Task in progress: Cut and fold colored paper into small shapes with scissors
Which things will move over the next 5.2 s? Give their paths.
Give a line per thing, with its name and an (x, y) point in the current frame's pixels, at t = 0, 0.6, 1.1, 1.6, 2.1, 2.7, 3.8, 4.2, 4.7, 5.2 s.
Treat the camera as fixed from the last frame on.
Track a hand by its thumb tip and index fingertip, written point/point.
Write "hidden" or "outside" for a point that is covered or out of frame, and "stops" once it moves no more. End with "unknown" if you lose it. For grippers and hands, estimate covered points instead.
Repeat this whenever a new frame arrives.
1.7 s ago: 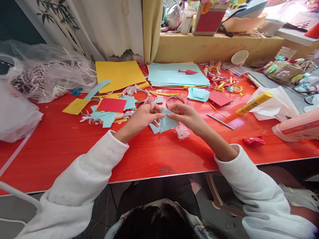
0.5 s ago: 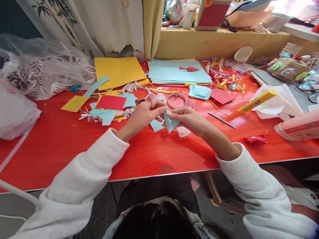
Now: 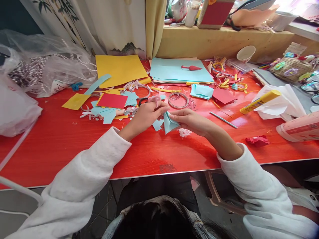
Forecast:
folded light blue paper piece: (169, 123) (169, 124) (167, 125) (168, 129) (164, 127) (164, 127) (167, 118) (169, 115) (165, 123) (162, 122)
left hand: (170, 109)/(168, 112) (170, 111)/(168, 113) (167, 118)/(166, 118) (169, 113)/(165, 120) (164, 112)/(160, 118) (167, 115)/(162, 118) (167, 117)/(162, 119) (167, 119)/(163, 120) (168, 109)/(164, 113) (165, 108)/(161, 113)
right hand: (166, 115)/(163, 120) (166, 116)/(167, 124) (165, 119)/(164, 125) (164, 122)/(168, 128) (163, 124)/(167, 129) (162, 127)/(168, 131) (167, 118)/(166, 123) (167, 115)/(170, 119) (162, 124)/(166, 127) (166, 127)/(160, 121)

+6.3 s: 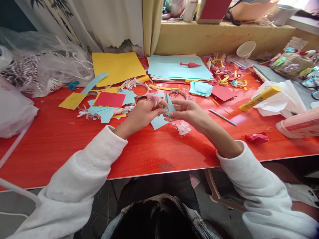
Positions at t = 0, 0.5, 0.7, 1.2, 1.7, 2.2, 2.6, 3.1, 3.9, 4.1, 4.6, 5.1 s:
left hand: (166, 110)/(168, 110) (168, 108)/(167, 110) (166, 105)/(164, 109) (164, 105)/(165, 107) (166, 106)/(164, 104) (165, 109)/(163, 111) (165, 109)/(163, 111) (166, 109)/(164, 110) (168, 104)/(171, 102) (168, 109)/(169, 108) stops
right hand: (168, 114)/(163, 106) (170, 108)/(167, 103) (169, 109)/(166, 103) (170, 103)/(164, 106) (167, 107)/(165, 108) (167, 109)/(167, 111) (166, 109)/(168, 111) (166, 110)/(168, 112) (171, 105)/(169, 106) (171, 105)/(170, 107) (168, 107)/(167, 108) (167, 107)/(165, 109)

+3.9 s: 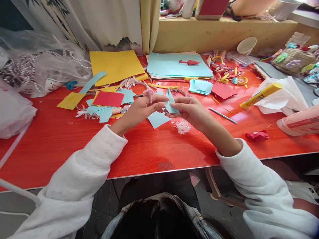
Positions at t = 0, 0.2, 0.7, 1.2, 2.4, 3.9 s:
left hand: (167, 103)/(169, 101) (166, 108)/(167, 107) (166, 107)/(165, 108) (164, 107)/(165, 107) (168, 108)/(164, 108) (169, 114)/(160, 119)

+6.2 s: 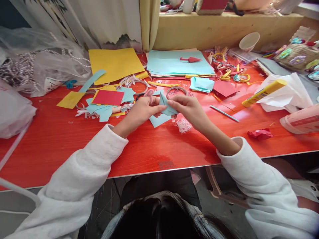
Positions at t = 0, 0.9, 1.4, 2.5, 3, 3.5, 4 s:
folded light blue paper piece: (166, 105) (163, 101) (164, 101) (162, 98) (157, 97) (163, 106) (160, 105)
right hand: (168, 100)/(168, 106) (167, 103)/(168, 108) (166, 103)/(171, 104) (162, 107)/(165, 115) (159, 113)/(161, 115) (160, 112)/(165, 120) (162, 109)/(166, 115)

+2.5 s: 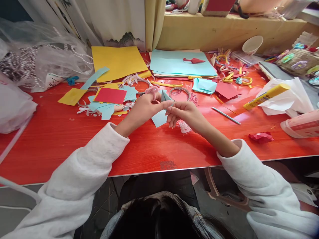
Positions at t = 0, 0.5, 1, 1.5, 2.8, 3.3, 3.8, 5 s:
folded light blue paper piece: (166, 98) (161, 97) (167, 106) (164, 105) (170, 104) (170, 106) (169, 108) (167, 111)
right hand: (166, 107)/(168, 115) (164, 113)/(164, 115) (164, 112)/(168, 120) (166, 109)/(169, 115) (175, 103)/(174, 101) (172, 103)/(177, 105) (170, 106)/(170, 106) (166, 108)/(169, 113)

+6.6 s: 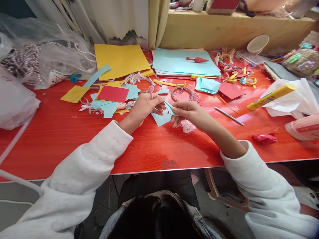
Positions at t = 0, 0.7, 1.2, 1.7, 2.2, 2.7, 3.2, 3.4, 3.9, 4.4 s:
folded light blue paper piece: (170, 109) (171, 114) (171, 112) (171, 112) (171, 113) (170, 113) (169, 112) (171, 108) (175, 99) (173, 100)
left hand: (168, 96)/(165, 106) (171, 107)/(168, 110) (169, 100)/(166, 109) (168, 96)/(165, 108) (167, 104)/(165, 111) (171, 102)/(167, 106) (169, 105)/(167, 108) (173, 112)/(174, 106) (173, 104)/(171, 103) (175, 100)/(175, 99)
right hand: (168, 108)/(170, 114) (165, 111)/(168, 118) (166, 109)/(171, 119) (165, 110)/(170, 119) (166, 111)/(171, 119) (167, 109)/(170, 118) (166, 111)/(167, 116) (170, 108)/(169, 112) (172, 101)/(172, 103) (175, 99)/(172, 99)

